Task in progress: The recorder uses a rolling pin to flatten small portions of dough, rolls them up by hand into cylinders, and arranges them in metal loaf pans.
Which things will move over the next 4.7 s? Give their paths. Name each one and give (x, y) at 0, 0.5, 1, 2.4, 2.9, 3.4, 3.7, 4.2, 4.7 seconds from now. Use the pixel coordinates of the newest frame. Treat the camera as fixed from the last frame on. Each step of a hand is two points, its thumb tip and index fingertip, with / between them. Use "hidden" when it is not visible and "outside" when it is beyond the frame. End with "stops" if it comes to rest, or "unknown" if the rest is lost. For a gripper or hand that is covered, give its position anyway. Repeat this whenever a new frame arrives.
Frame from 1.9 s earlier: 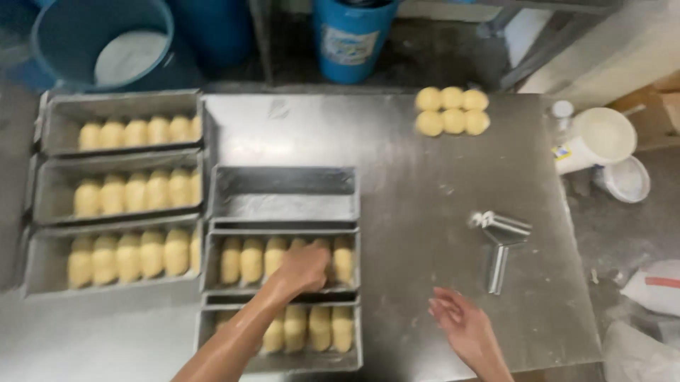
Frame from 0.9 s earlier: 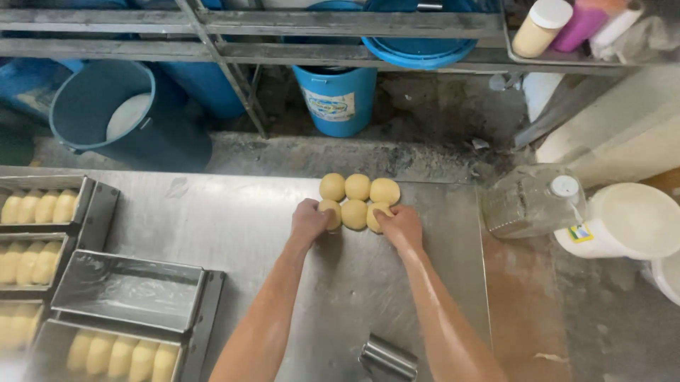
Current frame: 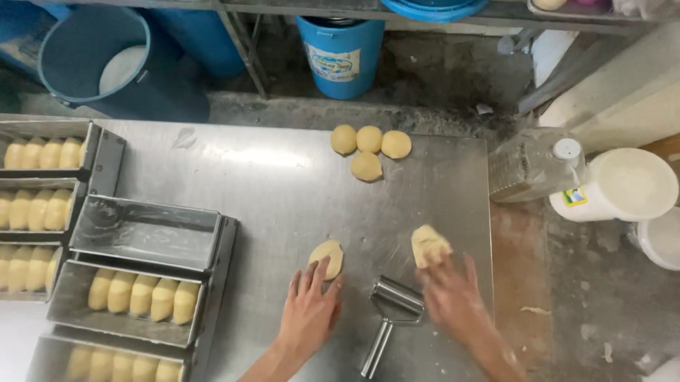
metal hand rolling pin: (391, 315) (391, 315) (391, 315) (377, 374) (315, 351) (321, 336) (334, 337) (308, 354) (398, 339)
yellow dough portion: (326, 259) (330, 256) (334, 254) (298, 342) (293, 341) (288, 343) (281, 358) stops
yellow dough portion: (367, 167) (371, 161) (367, 163) (331, 251) stops
yellow dough portion: (396, 144) (396, 140) (402, 148) (432, 191) stops
left hand: (336, 297)/(337, 271) (372, 151)/(360, 158) (362, 170)/(362, 158) outside/(313, 339) outside/(316, 352) outside/(320, 356) outside outside outside/(298, 372)
right hand: (429, 287)/(425, 274) (404, 137)/(417, 128) (403, 152)/(416, 144) outside (296, 349)/(299, 369) (300, 327)/(298, 342) (315, 328)/(311, 345) outside outside/(347, 362)

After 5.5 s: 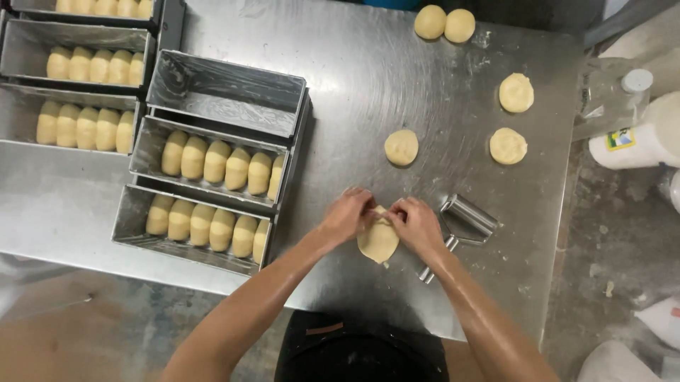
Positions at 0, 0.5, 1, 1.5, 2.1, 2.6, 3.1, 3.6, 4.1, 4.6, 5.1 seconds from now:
metal hand rolling pin: (461, 231) (461, 231) (461, 231) (461, 231) (461, 231) (461, 231) (461, 231) (461, 231) (466, 237) (455, 225) (398, 173)
yellow dough portion: (378, 235) (379, 239) (379, 248) (377, 256) (357, 263) (193, 91) (193, 95) stops
yellow dough portion: (402, 147) (402, 147) (402, 147) (402, 147) (402, 147) (402, 147) (402, 147) (402, 147) (397, 168) (392, 190) (382, 189)
left hand: (374, 214)/(372, 200) (376, 236)/(374, 214) (372, 250)/(370, 228) (366, 263)/(367, 239) (324, 263)/(324, 262) (146, 177)/(151, 172) (127, 170)/(132, 165) (211, 143)/(217, 138) (411, 170)/(420, 149) (411, 236)/(403, 197) (404, 239)/(395, 203)
right hand: (387, 213)/(393, 205) (385, 237)/(391, 222) (382, 251)/(389, 231) (378, 263)/(384, 241) (359, 262)/(358, 257) (201, 101)/(205, 88) (189, 93)/(203, 96) (350, 163)/(367, 156) (444, 281)/(460, 257) (440, 246)/(447, 243) (393, 157)/(399, 176)

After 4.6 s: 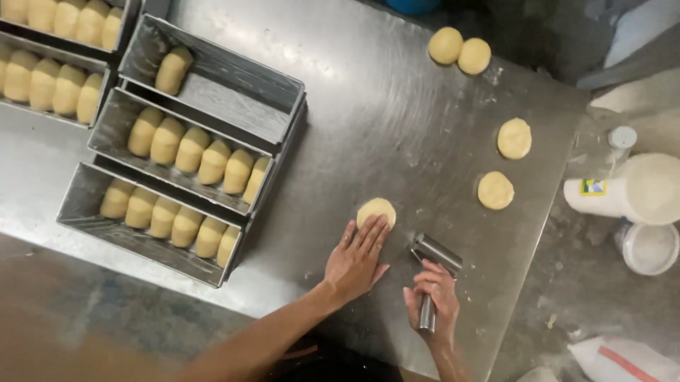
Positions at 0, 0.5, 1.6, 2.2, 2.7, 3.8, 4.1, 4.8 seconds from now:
metal hand rolling pin: (433, 271) (391, 208) (413, 290) (453, 274) stops
yellow dough portion: (376, 215) (366, 213) (372, 216) (380, 220) (376, 224) (373, 231) (376, 233) (368, 248)
left hand: (386, 266)/(386, 226) (379, 267)/(376, 229) (336, 286)/(334, 249) (387, 197)/(390, 169) (371, 207)/(372, 193) (371, 236)/(368, 215) (364, 240)/(367, 219) (360, 260)/(359, 231)
right hand: (414, 288)/(422, 287) (384, 188)/(387, 209) (403, 286)/(402, 291) (403, 200)/(409, 175) (386, 210)/(395, 204) (379, 236)/(387, 224) (383, 243)/(389, 224) (367, 261)/(376, 241)

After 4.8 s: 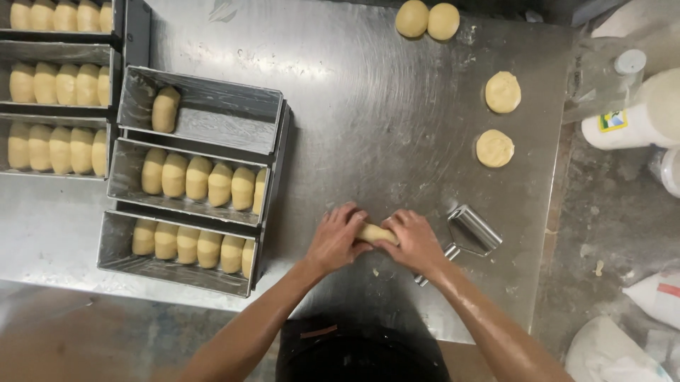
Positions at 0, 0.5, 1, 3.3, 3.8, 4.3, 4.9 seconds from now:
yellow dough portion: (494, 147) (494, 147) (494, 147) (493, 161) (412, 197) (398, 196) (405, 197)
yellow dough portion: (376, 233) (337, 245) (255, 127) (276, 133) stops
left hand: (370, 246)/(363, 219) (332, 253)/(341, 245) (253, 128)/(256, 117) unknown
right hand: (377, 245)/(382, 225) (336, 265)/(343, 239) (336, 258)/(351, 236) (493, 158)/(507, 151) (426, 197)/(433, 186) (461, 242)/(463, 225) (435, 265)/(449, 264)

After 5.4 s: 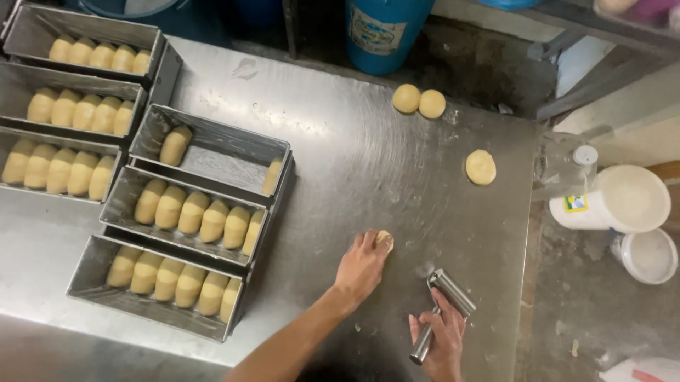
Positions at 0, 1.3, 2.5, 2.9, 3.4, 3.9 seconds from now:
metal hand rolling pin: (443, 308) (386, 215) (454, 279) stops
yellow dough portion: (381, 242) (366, 236) (373, 237) (375, 244) stops
left hand: (383, 263)/(390, 238) (380, 297)/(374, 258) (354, 251)/(354, 229) (368, 236)/(377, 217) (369, 232)/(366, 226) (369, 236)/(368, 220)
right hand: (413, 320)/(424, 319) (383, 205)/(381, 223) (425, 303)/(418, 273) (392, 238)/(391, 217) (383, 244)/(383, 236) (380, 237)/(385, 229)

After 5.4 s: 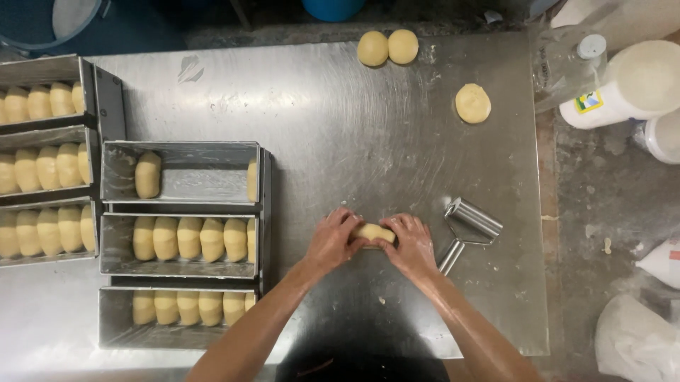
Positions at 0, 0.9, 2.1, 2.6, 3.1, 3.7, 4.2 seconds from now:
yellow dough portion: (373, 233) (370, 244) (219, 267) (146, 174) (106, 182) (156, 166) (199, 152)
left hand: (366, 241)/(363, 220) (365, 255)/(361, 232) (213, 280)/(206, 248) (81, 270)/(71, 247) (102, 181)/(107, 175) (194, 155)/(174, 159) (504, 115)/(504, 73)
right hand: (376, 241)/(383, 223) (373, 250)/(378, 233) (244, 266)/(250, 244) (167, 172)/(181, 170) (165, 181)/(195, 181) (406, 267)/(417, 249) (440, 281)/(439, 268)

